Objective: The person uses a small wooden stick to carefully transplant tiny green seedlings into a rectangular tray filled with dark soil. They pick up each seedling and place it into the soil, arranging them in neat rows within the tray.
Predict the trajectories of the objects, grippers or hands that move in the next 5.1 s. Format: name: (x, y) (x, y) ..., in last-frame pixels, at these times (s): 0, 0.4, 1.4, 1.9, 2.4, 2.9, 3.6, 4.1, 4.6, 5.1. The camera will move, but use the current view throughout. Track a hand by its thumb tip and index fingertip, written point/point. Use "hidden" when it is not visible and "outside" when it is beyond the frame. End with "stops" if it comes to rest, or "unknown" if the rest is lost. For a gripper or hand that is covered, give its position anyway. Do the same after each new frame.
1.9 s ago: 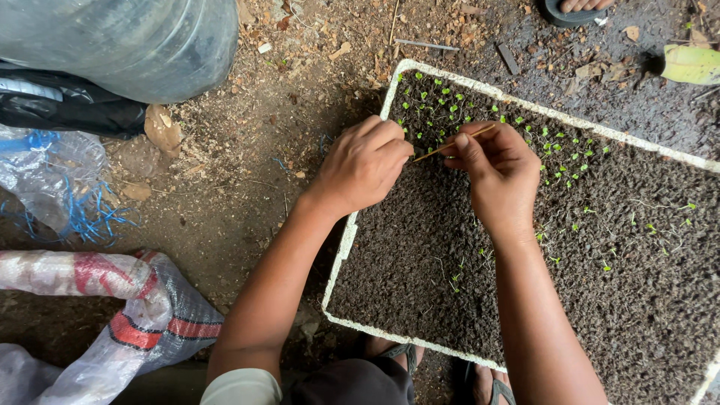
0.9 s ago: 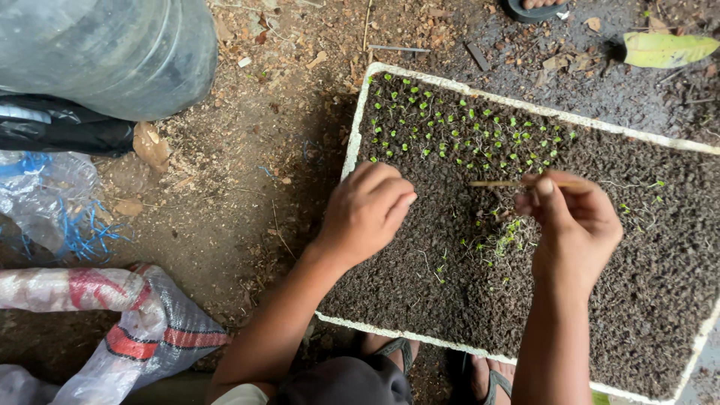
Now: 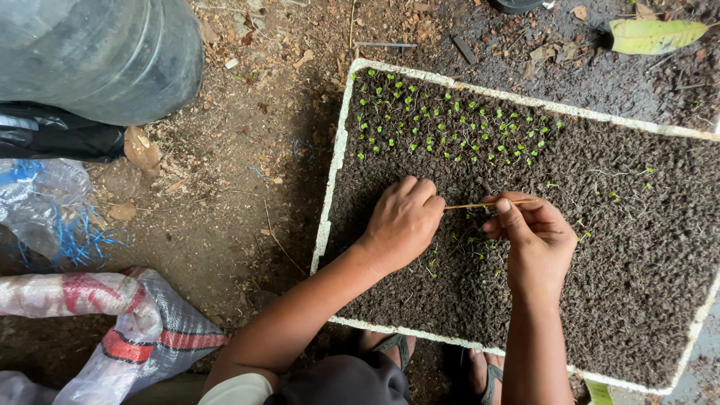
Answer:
thin wooden stick: (489, 205) (501, 208) (501, 228) (509, 219) (457, 152) (437, 139) (438, 143) (434, 143) stops
tiny green seedling: hidden hidden hidden (384, 195) (388, 171) (393, 154) (392, 155) (391, 155) (389, 160) (361, 156)
left hand: (435, 210)/(436, 208) (385, 181)/(388, 199) (445, 234)/(445, 239) (384, 198)/(384, 193) (379, 173)/(388, 159) (386, 153)/(393, 143) (385, 148)/(394, 138) (385, 148)/(399, 138) (379, 143)/(393, 132) (334, 160)/(338, 157)
right hand: (502, 201)/(504, 197) (521, 205)/(524, 201) (513, 221)/(515, 216) (528, 219)/(528, 212) (477, 146)/(478, 139) (448, 132)/(449, 127) (450, 137)/(451, 134) (446, 137)/(445, 133) (436, 140)/(437, 137) (432, 145)/(437, 142)

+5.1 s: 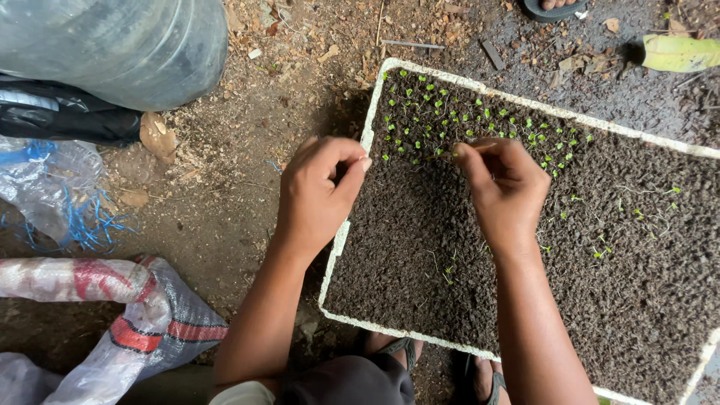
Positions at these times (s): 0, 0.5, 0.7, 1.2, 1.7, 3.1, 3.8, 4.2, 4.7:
thin wooden stick: (461, 152) (509, 245) (503, 247) (496, 246) (508, 207) (478, 137) (477, 143) (480, 144) (473, 147)
tiny green seedling: hidden hidden hidden (450, 266) (421, 202) (441, 156) (440, 160) (439, 160) (433, 164)
left hand: (361, 160)/(366, 157) (443, 252)/(439, 259) (442, 254)/(443, 256) (445, 253)/(446, 255) (411, 194)/(417, 201) (422, 147)/(427, 161) (427, 149)/(424, 165) (425, 150)/(421, 165) (422, 154)/(419, 166)
right hand: (460, 151)/(467, 148) (524, 245)/(523, 240) (517, 242)/(517, 235) (508, 242)/(507, 235) (528, 206)/(527, 199) (485, 127)/(483, 126) (486, 134)/(484, 133) (492, 134)/(489, 133) (481, 140)/(480, 139)

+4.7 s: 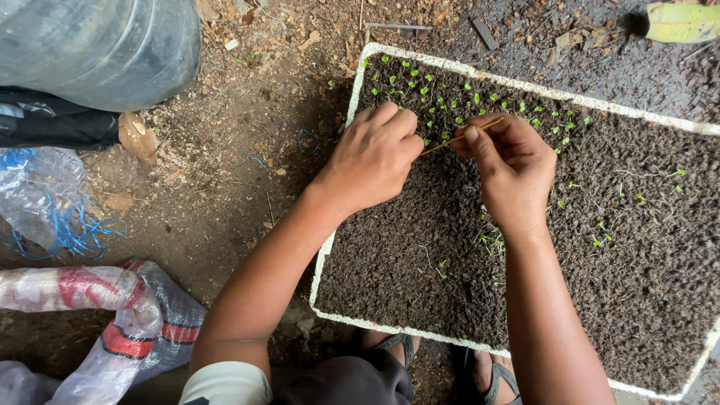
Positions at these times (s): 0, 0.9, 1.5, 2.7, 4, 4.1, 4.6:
thin wooden stick: (461, 136) (516, 151) (560, 223) (452, 227) (392, 224) (391, 223) (351, 213)
tiny green seedling: (421, 155) (400, 154) stops
tiny green seedling: hidden hidden (488, 225) (411, 223) (349, 204) (347, 203) (313, 198)
left hand: (409, 145)/(407, 158) (394, 190)/(392, 189) (480, 216)/(468, 222) (399, 221)/(403, 226) (331, 206)/(336, 205) (328, 205)/(334, 205) (297, 205)/(299, 205)
right hand: (470, 128)/(469, 126) (543, 150)/(545, 147) (582, 222)/(582, 220) (425, 228)/(417, 214) (374, 202)/(372, 191) (372, 203)/(369, 192) (326, 193)/(325, 186)

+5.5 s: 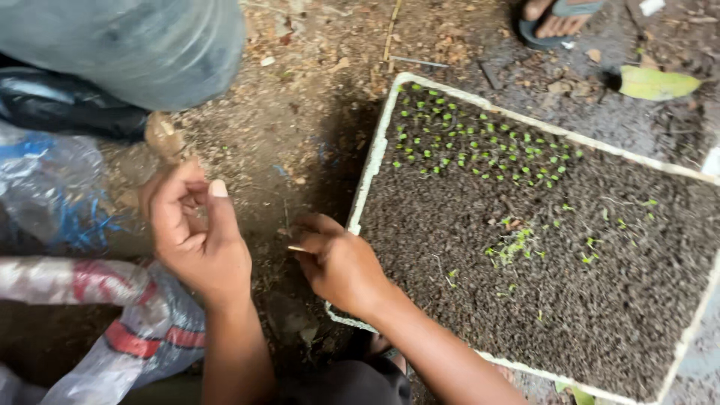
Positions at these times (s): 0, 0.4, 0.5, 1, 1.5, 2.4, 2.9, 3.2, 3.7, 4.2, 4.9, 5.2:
thin wooden stick: (299, 249) (422, 258) (469, 262) (652, 276) (604, 249) (509, 174) (498, 175) (489, 174) (712, 150) (667, 186) (613, 227) (614, 225)
tiny green seedling: hidden hidden hidden (506, 230) (451, 192) (461, 170) (456, 175) (437, 176) stops
left hand: (212, 174)/(197, 165) (428, 212)/(435, 206) (482, 224)/(487, 225) (495, 217)/(490, 225) (441, 194)/(446, 197) (450, 159)/(453, 172) (451, 163)/(457, 173) (433, 165)/(438, 171) (413, 205)/(410, 209) (437, 249)/(440, 260) (440, 280)/(437, 276) (443, 272)/(438, 276)
right hand: (296, 253)/(287, 244) (527, 244)/(527, 241) (624, 250)/(623, 242) (628, 264)/(624, 258) (641, 237)/(589, 223) (518, 173)/(517, 167) (502, 174)/(501, 169) (489, 175)/(488, 169) (665, 161)/(668, 155) unknown

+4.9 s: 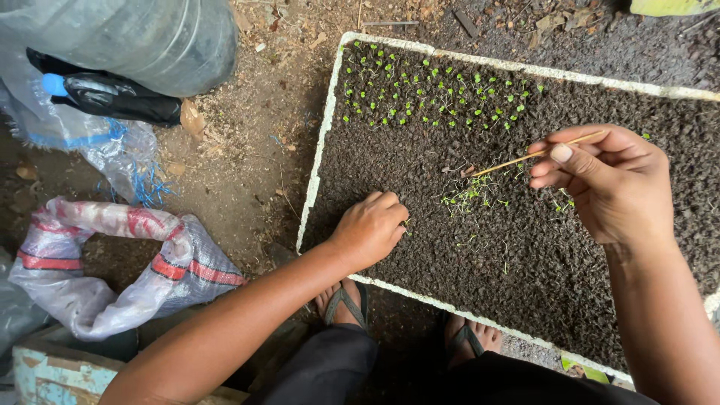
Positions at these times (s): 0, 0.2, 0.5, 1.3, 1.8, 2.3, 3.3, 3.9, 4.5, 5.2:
thin wooden stick: (538, 154) (539, 152) (532, 147) (456, 100) (457, 99) (450, 102) (469, 160) (437, 215) (438, 209) (427, 218)
tiny green seedling: (406, 224) (408, 225) (401, 206) (427, 119) (427, 120) (425, 122) (414, 127) stops
left hand: (403, 230)/(398, 225) (404, 221)/(397, 225) (398, 202)/(397, 206) (413, 115)/(415, 125) (414, 114)/(415, 121) (413, 113)/(412, 124) (380, 200)/(371, 210) (400, 246)/(400, 234) (390, 223)/(396, 225) (395, 246)/(396, 233)
right hand: (557, 151)/(552, 140) (559, 149)/(557, 137) (555, 143)/(550, 130) (457, 99)/(458, 93) (457, 96)/(457, 91) (451, 101)/(451, 97) (479, 158)/(475, 154) (448, 216)/(446, 207) (448, 206)/(446, 196) (438, 219)/(436, 210)

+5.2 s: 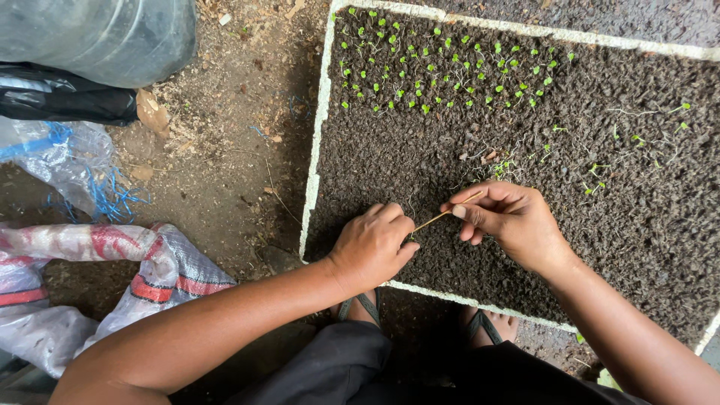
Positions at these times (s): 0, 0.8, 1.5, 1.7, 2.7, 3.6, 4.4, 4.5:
thin wooden stick: (446, 213) (513, 136) (496, 87) (500, 86) (483, 96) (510, 208) (567, 173) (563, 171)
tiny green seedling with long root: (412, 234) (414, 193) (447, 111) (446, 111) (439, 118) hidden hidden hidden
left hand: (410, 244)/(409, 230) (408, 186)/(406, 191) (425, 97)/(431, 103) (429, 94)/(431, 103) (422, 95)/(417, 103) (453, 122)/(452, 131) (472, 153)/(476, 157) (475, 148)/(478, 157)
right hand: (458, 213)/(455, 203) (525, 136)/(520, 129) (501, 84)/(500, 81) (507, 82)/(508, 77) (486, 98)/(488, 93) (530, 210)/(526, 200) (587, 178)/(589, 167) (586, 177)/(587, 166)

